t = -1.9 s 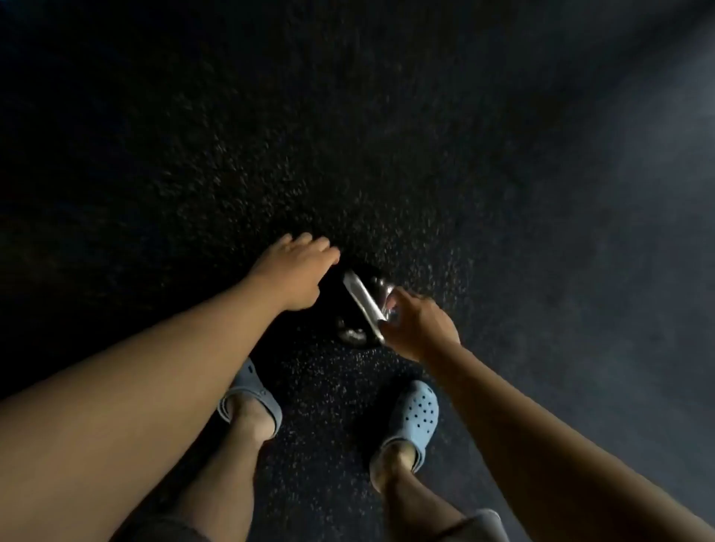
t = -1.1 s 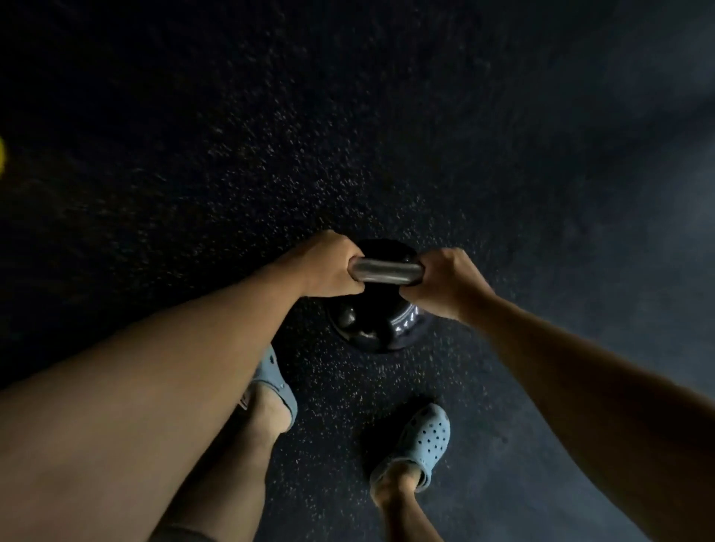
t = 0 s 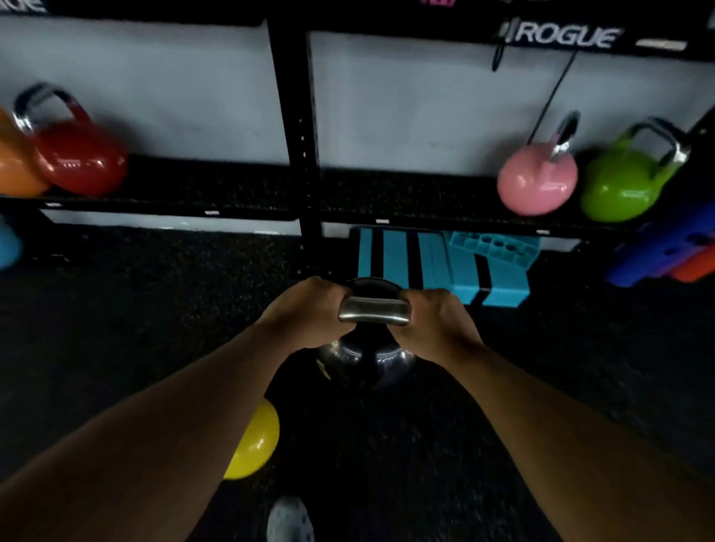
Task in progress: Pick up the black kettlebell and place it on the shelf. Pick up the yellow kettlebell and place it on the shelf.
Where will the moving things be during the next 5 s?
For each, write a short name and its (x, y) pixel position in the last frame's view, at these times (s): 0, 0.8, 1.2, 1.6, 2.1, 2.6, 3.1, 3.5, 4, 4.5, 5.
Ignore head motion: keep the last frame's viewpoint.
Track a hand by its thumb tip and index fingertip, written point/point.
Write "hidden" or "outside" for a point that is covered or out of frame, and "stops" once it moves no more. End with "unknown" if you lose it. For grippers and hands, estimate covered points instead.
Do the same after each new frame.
black kettlebell: (369, 335) (387, 164) (391, 162) (390, 163) (379, 166) stops
yellow kettlebell: (250, 438) (250, 438) (250, 438) (250, 438) (250, 438) (250, 438) (250, 438) (239, 434) (223, 387) (192, 240) (209, 156)
left hand: (350, 312)/(349, 309) (375, 141)/(377, 135) (379, 135)/(378, 130) (379, 131)/(378, 129) (328, 166)/(327, 153) (163, 321)/(162, 308) (193, 458)/(179, 449) (227, 450)/(223, 451) (173, 375)/(175, 373) (159, 214)/(153, 216) (182, 134)/(187, 135)
right hand: (393, 314)/(396, 312) (401, 139)/(402, 136) (405, 134)/(410, 128) (404, 130)/(408, 126) (365, 132)/(358, 111) (200, 265)/(191, 260) (220, 403)/(207, 406) (241, 412)/(238, 405) (206, 353)/(213, 347) (189, 212)/(203, 210) (209, 134)/(220, 134)

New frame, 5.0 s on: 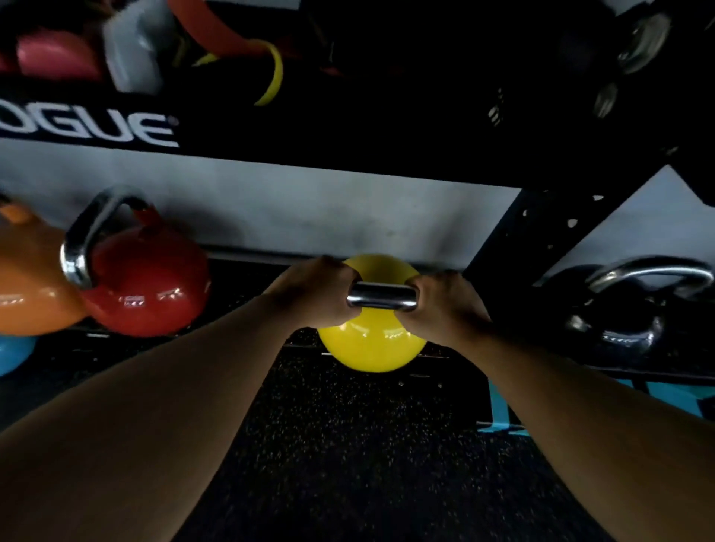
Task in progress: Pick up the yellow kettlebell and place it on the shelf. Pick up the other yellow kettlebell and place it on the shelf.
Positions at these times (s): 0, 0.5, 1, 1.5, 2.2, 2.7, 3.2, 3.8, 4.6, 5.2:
yellow kettlebell: (373, 314) (381, 300) (387, 297) (389, 291) stops
yellow kettlebell: outside outside outside outside outside outside outside outside (132, 457) (258, 315)
left hand: (354, 304)/(352, 294) (372, 272)/(370, 259) (381, 251)/(377, 241) (266, 317)/(265, 301) outside unknown
right hand: (400, 303)/(406, 293) (416, 269)/(413, 264) (421, 253)/(423, 245) (316, 265)/(312, 260) outside unknown

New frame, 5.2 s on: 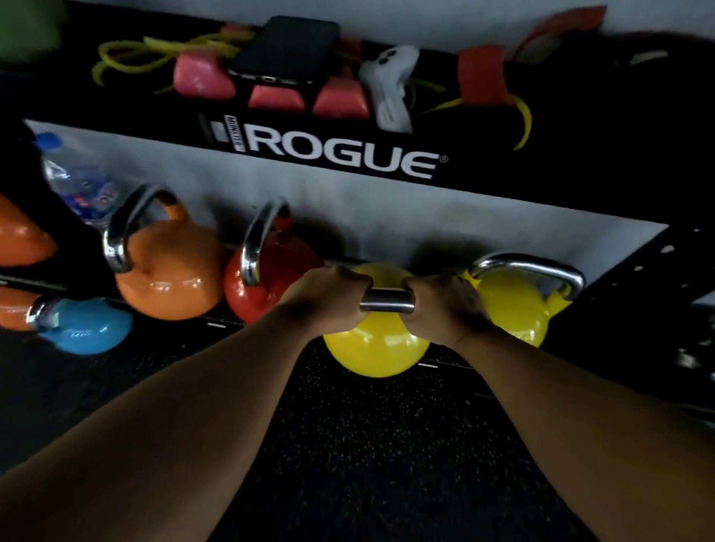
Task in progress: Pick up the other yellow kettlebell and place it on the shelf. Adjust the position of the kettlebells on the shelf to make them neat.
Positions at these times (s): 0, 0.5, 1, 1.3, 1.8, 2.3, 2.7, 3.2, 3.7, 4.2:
black kettlebell: (695, 352) (695, 352) (695, 352) (695, 352) (695, 352) (695, 352) (695, 352) outside (712, 348) (705, 348)
yellow kettlebell: (377, 322) (381, 305) (381, 302) (376, 301) stops
left hand: (368, 301)/(364, 290) (373, 259)/(376, 243) (377, 253)/(379, 231) (402, 276)/(422, 234) (563, 355)/(573, 334) outside outside outside outside outside
right hand: (403, 305)/(406, 298) (417, 263)/(415, 254) (414, 257)/(417, 239) (445, 275)/(443, 248) (686, 387)/(668, 374) outside outside outside outside outside

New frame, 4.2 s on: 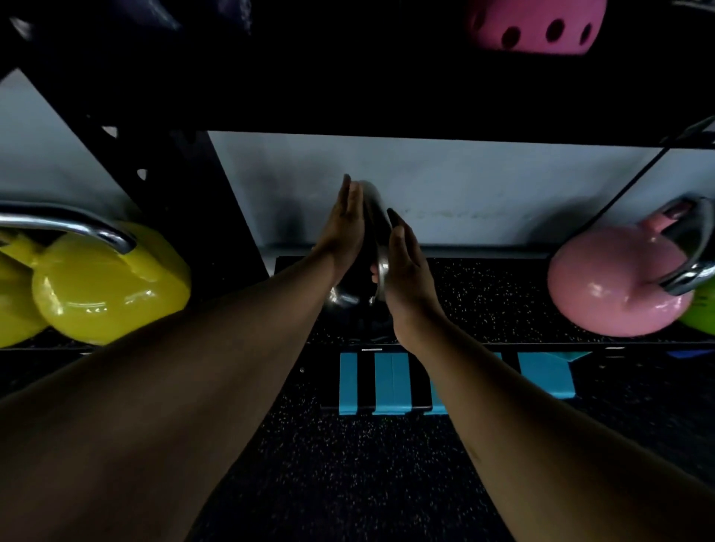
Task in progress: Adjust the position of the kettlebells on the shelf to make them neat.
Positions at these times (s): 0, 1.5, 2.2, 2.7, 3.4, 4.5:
left hand: (354, 184)/(347, 173) (349, 181)/(350, 172) (315, 261)/(323, 257) (102, 291)/(129, 276) (13, 215)/(30, 189) (49, 185)/(92, 180)
right hand: (395, 228)/(387, 210) (381, 230)/(382, 207) (362, 250)/(365, 228) (174, 280)/(189, 270) (37, 214)/(90, 218) (0, 220)/(67, 212)

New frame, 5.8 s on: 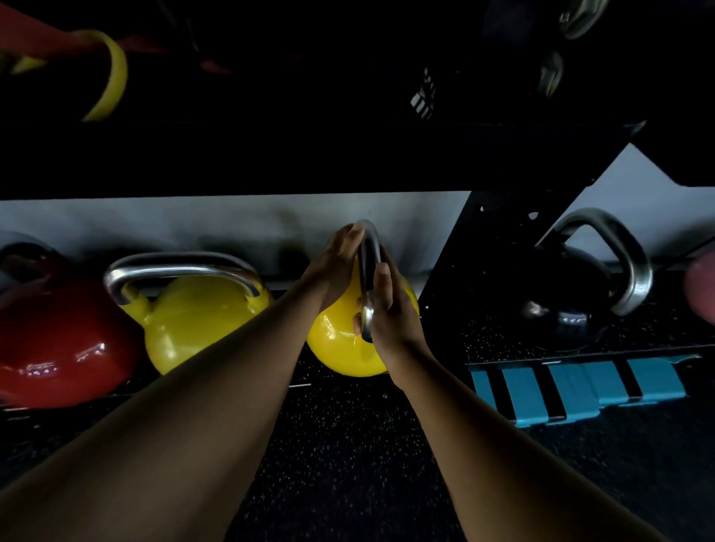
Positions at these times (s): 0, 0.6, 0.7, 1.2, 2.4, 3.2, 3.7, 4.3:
yellow kettlebell: (201, 317) (201, 317) (201, 317) (227, 326) stops
left hand: (356, 245)/(355, 235) (317, 261)/(293, 225) (266, 259)/(228, 220) (152, 261)/(118, 249) (173, 224)/(177, 214) (176, 217)/(194, 216) (177, 231)/(195, 222) (176, 224)/(199, 223)
right hand: (381, 265)/(373, 248) (358, 262)/(368, 238) (328, 269)/(342, 229) (174, 262)/(211, 256) (186, 267)/(192, 254) (173, 264)/(186, 251) (169, 265)/(187, 258) (174, 272)/(183, 252)

